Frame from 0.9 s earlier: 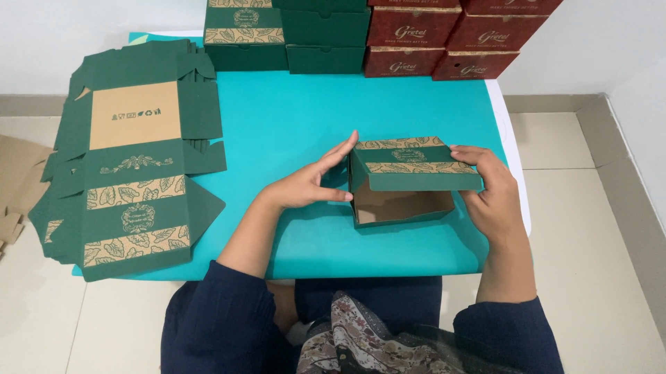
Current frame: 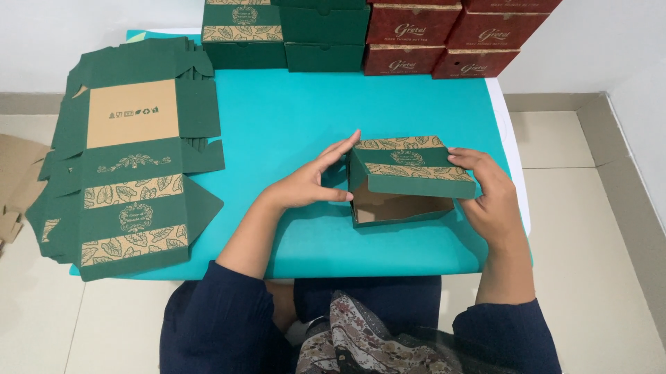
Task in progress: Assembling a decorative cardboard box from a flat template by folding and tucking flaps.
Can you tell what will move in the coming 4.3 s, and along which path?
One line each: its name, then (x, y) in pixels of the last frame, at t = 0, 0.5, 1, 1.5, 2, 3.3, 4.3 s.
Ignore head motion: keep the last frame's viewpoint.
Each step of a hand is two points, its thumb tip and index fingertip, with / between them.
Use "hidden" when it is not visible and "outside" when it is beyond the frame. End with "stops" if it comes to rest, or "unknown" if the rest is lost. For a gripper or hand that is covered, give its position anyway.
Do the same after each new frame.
left hand: (353, 201)/(360, 136) (355, 201)/(361, 135) (351, 203)/(359, 135) (349, 201)/(358, 135) (352, 200)/(353, 170) (357, 177)/(359, 154) (365, 223)/(352, 198)
right hand: (452, 174)/(449, 161) (453, 182)/(444, 162) (453, 175)/(444, 159) (456, 173)/(445, 157) (459, 173)/(446, 158) (447, 202)/(442, 172) (442, 221)/(449, 200)

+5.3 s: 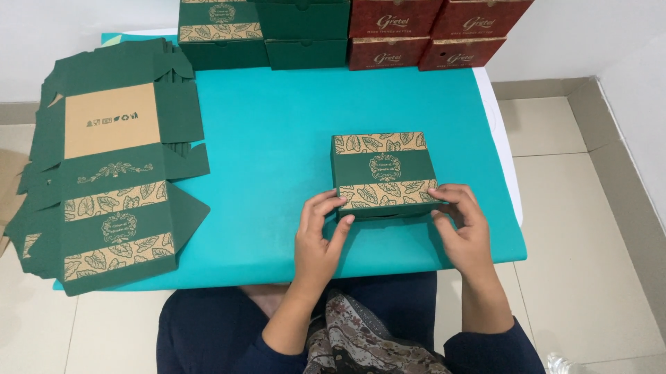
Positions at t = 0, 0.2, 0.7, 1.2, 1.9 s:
green cardboard box with tan leaf pattern: (385, 173) (385, 173) (385, 174) (376, 178) (175, 74)
left hand: (352, 214)/(344, 202) (351, 216)/(345, 202) (348, 217)/(346, 214) (351, 225)/(347, 202) (156, 121)/(138, 108)
right hand: (435, 210)/(431, 191) (439, 207)/(430, 192) (427, 211)/(423, 200) (421, 218)/(420, 215) (383, 194)/(385, 170)

